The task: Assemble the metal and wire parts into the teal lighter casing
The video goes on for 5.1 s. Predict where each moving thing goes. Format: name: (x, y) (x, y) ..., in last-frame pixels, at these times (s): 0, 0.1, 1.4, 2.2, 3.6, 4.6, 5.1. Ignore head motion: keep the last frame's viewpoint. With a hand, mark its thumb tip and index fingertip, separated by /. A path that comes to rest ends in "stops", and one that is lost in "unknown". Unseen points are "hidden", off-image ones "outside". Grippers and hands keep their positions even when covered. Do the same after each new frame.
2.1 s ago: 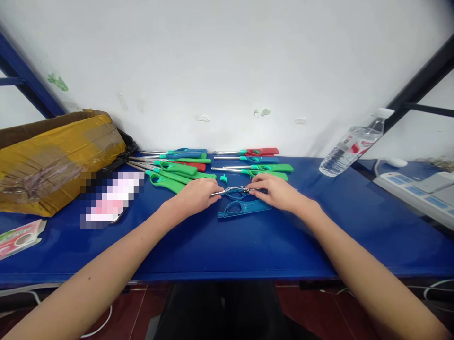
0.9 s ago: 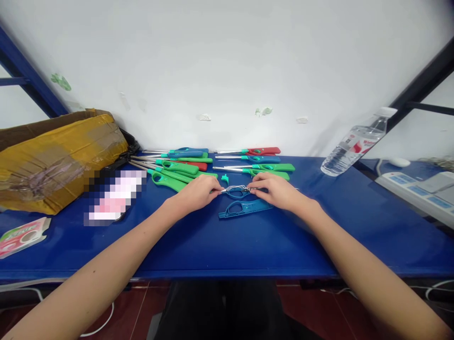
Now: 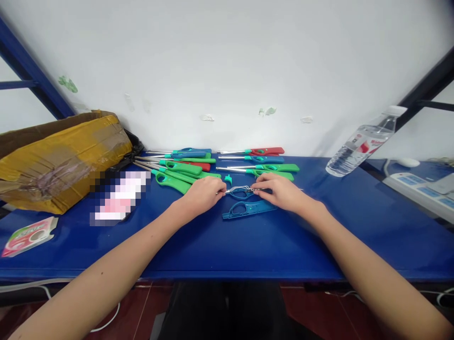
metal lighter nozzle tube with white wires: (224, 193) (223, 193) (215, 195) (215, 197) (222, 195) (221, 189) (220, 188)
left hand: (222, 192)/(223, 197) (222, 192)/(224, 195) (227, 189)/(231, 192) (231, 189)/(234, 193) (223, 192)/(224, 190) stops

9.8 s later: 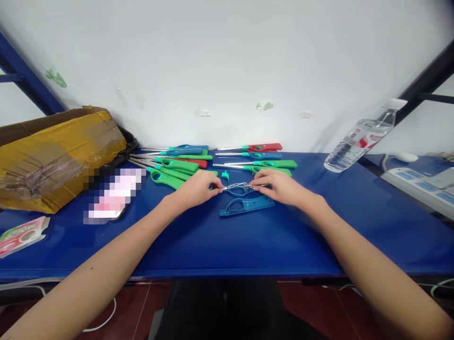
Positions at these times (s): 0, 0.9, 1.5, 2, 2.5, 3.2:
left hand: (220, 190)/(223, 192) (223, 190)/(230, 189) (225, 192)/(231, 189) (225, 189)/(235, 188) stops

